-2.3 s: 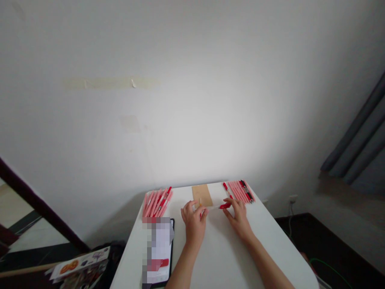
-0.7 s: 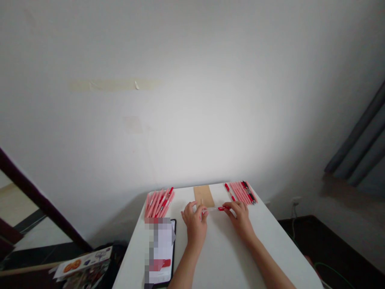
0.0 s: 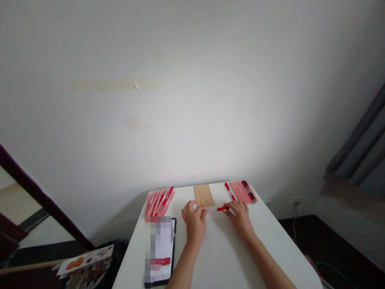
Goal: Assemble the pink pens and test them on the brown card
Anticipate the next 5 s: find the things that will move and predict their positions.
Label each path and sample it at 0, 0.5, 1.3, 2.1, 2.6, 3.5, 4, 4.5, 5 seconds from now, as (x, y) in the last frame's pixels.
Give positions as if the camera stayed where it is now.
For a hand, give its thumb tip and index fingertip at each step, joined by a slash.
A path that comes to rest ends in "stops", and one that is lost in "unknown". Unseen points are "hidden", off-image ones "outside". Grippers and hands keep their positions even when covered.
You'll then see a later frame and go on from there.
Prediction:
clear pen barrel with red end: (219, 210) (219, 209) (220, 209) (221, 210) (222, 210) (225, 202) (224, 202) (224, 202) (227, 204)
red ink refill: (202, 202) (202, 202) (202, 202) (202, 202) (202, 202) (202, 209) (205, 209) (206, 210) (205, 207)

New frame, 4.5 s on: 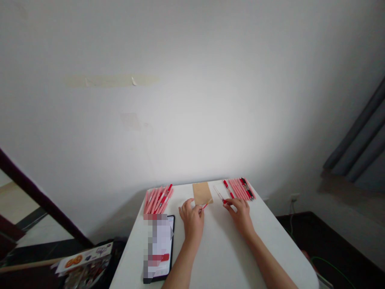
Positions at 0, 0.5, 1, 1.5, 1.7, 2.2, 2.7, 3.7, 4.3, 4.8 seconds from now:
left hand: (201, 210)/(202, 211) (197, 207)/(199, 206) (193, 205)/(195, 204) (193, 206)/(195, 204) (192, 205)/(194, 203) (192, 207)/(196, 205) (196, 208)/(199, 207) (201, 208)/(202, 203) stops
right hand: (225, 205)/(224, 202) (228, 203)/(226, 201) (230, 201)/(228, 200) (230, 201)/(229, 200) (231, 201)/(229, 200) (232, 201)/(229, 200) (231, 202)/(227, 201) (228, 203)/(225, 202) stops

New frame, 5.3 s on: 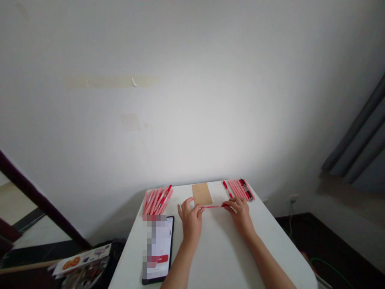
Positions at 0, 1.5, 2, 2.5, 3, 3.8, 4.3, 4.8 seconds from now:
red pen grip sleeve: hidden (195, 211) (198, 212) (200, 211) (200, 211) (197, 204) (199, 205) (203, 206)
left hand: (201, 209)/(203, 208) (195, 210)/(195, 207) (199, 212)/(200, 209) (199, 213)/(199, 207) (199, 211)/(199, 210) (194, 207)/(196, 202) (194, 208)/(198, 203) (199, 209)/(201, 205)

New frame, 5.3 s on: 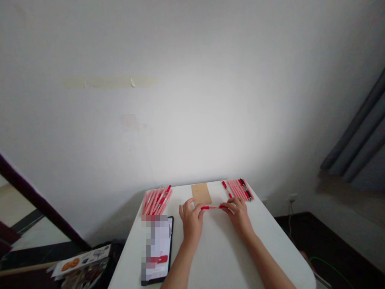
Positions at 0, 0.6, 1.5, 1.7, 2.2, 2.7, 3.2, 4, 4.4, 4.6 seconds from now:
translucent pink pen tip cap: hidden hidden hidden hidden hidden (201, 213) (202, 212) (198, 205) stops
left hand: (202, 210)/(204, 206) (203, 210)/(205, 207) (193, 216)/(194, 210) (192, 216)/(193, 209) (192, 213)/(194, 208) (199, 215)/(199, 211) (200, 214)/(200, 213) (195, 209)/(197, 207) stops

